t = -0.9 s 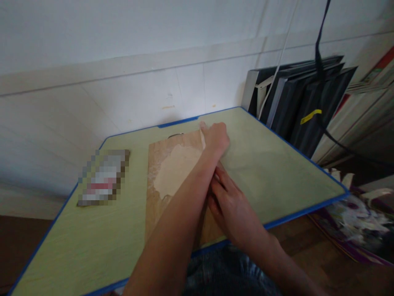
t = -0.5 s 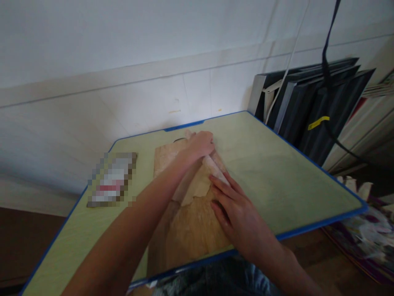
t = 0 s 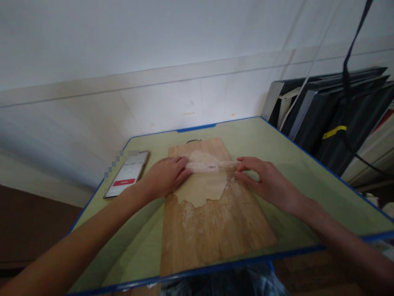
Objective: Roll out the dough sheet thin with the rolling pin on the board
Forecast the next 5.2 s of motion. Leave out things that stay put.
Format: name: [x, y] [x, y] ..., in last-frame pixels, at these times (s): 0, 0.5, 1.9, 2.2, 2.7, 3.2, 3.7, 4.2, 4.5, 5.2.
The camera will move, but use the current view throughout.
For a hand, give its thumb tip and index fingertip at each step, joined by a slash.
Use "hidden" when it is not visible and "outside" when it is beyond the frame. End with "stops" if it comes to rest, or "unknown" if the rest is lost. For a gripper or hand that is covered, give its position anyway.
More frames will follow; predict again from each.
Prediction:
wooden rolling pin: [207, 167] [201, 168] [203, 179] [204, 181] [203, 176] [205, 175] [205, 176] [203, 174] [207, 174] [201, 181]
left hand: [191, 170]/[187, 168] [187, 170]/[175, 177] [186, 183]/[179, 190] [187, 184]/[179, 190] [189, 182]/[180, 187] [190, 184]/[181, 185] [189, 178]/[181, 181] [194, 162]/[186, 159] [195, 156]/[197, 154] [147, 155]/[133, 147]
right hand: [238, 172]/[237, 179] [216, 156]/[227, 163] [221, 167]/[228, 177] [221, 168]/[227, 177] [219, 167]/[227, 174] [222, 169]/[228, 173] [221, 167]/[226, 172] [209, 163]/[207, 155] [205, 153]/[205, 151] [212, 162]/[209, 155]

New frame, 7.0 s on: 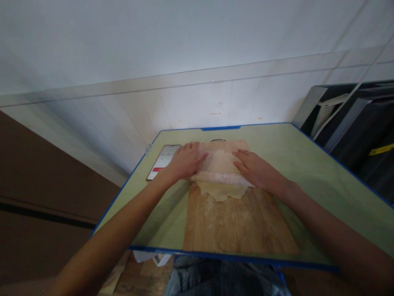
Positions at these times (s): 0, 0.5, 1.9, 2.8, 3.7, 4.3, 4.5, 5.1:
wooden rolling pin: [222, 178] [224, 188] [225, 187] [231, 173] [222, 173] [225, 174] [225, 179] [233, 177]
left hand: [203, 154]/[198, 147] [210, 172]/[206, 159] [209, 174]/[210, 164] [214, 148]/[211, 151] [178, 155]/[166, 143] [213, 151]/[208, 151] [208, 161]/[207, 156] [218, 153]/[217, 148]
right hand: [235, 161]/[232, 155] [236, 178]/[230, 168] [232, 182]/[225, 168] [237, 158]/[233, 155] [235, 161]/[231, 155] [234, 162]/[231, 158] [233, 183]/[227, 175] [237, 174]/[229, 167]

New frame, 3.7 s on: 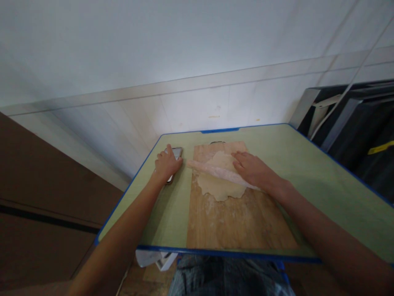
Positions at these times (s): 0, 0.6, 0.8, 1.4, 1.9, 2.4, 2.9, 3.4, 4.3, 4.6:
wooden rolling pin: [222, 173] [226, 174] [226, 179] [234, 177] [228, 184] [226, 192] [224, 201] [225, 202] [229, 178] [231, 181]
left hand: [179, 158]/[168, 146] [213, 152]/[208, 152] [209, 162]/[208, 157] [218, 154]/[217, 150] [208, 166]/[213, 162] [201, 173]/[204, 164] [195, 192]/[197, 180] [196, 219]/[201, 204] [224, 202]/[217, 180] [228, 206]/[219, 183]
right hand: [235, 162]/[231, 156] [234, 163]/[231, 159] [233, 183]/[227, 175] [236, 174]/[229, 167] [225, 187]/[222, 172] [225, 201]/[219, 182] [224, 210]/[213, 191] [246, 195]/[235, 187] [214, 155]/[216, 147] [220, 158]/[219, 147]

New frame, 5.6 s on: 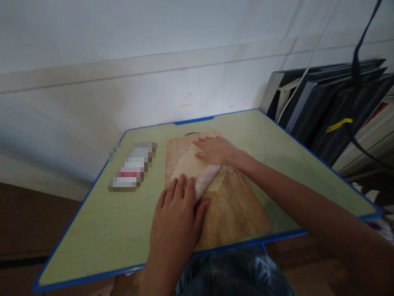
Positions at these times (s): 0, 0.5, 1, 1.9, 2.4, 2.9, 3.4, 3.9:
wooden rolling pin: [208, 175] [210, 174] [216, 181] [213, 176] [213, 179] [210, 179] stops
left hand: [204, 199]/[194, 180] [205, 198]/[196, 180] [208, 199]/[194, 180] [193, 182]/[187, 172] [193, 184]/[187, 170] [192, 179]/[188, 170] [193, 177]/[187, 167] [191, 172]/[188, 166]
right hand: [196, 153]/[193, 143] [197, 154]/[196, 144] [215, 162]/[208, 153] [207, 157]/[203, 145] [208, 159]/[204, 147] [209, 161]/[204, 149] [209, 164]/[204, 153] [207, 164]/[203, 152]

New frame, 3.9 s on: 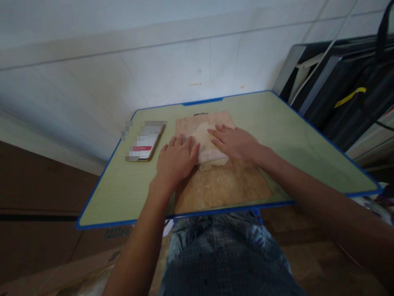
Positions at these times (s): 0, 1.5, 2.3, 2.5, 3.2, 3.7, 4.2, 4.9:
wooden rolling pin: [212, 155] [203, 144] [206, 146] [204, 145] [209, 148] stops
left hand: [198, 147]/[194, 144] [191, 145]/[187, 148] [196, 157]/[190, 151] [195, 156]/[189, 150] [199, 162]/[191, 153] [200, 161]/[191, 153] [198, 161]/[190, 153] [195, 161]/[188, 152]

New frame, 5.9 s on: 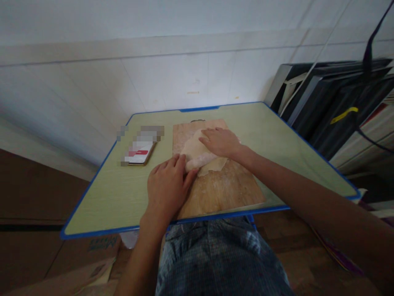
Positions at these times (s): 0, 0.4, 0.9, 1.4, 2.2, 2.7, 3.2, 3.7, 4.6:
wooden rolling pin: [207, 157] [207, 158] [207, 158] [209, 159] [206, 159] [205, 161] [206, 162] [205, 164] [205, 167]
left hand: [194, 168]/[186, 159] [194, 168]/[186, 159] [193, 167]/[185, 155] [195, 168]/[185, 155] [194, 168]/[184, 155] [192, 168]/[184, 154] [192, 172]/[184, 157] [190, 175]/[184, 159] [191, 178]/[183, 161]
right hand: [200, 138]/[201, 136] [199, 138]/[200, 135] [199, 139]/[200, 136] [199, 140]/[200, 138] [200, 142]/[198, 134] [199, 142]/[196, 134] [200, 145]/[196, 136] [201, 146]/[196, 139] [203, 149]/[197, 141]

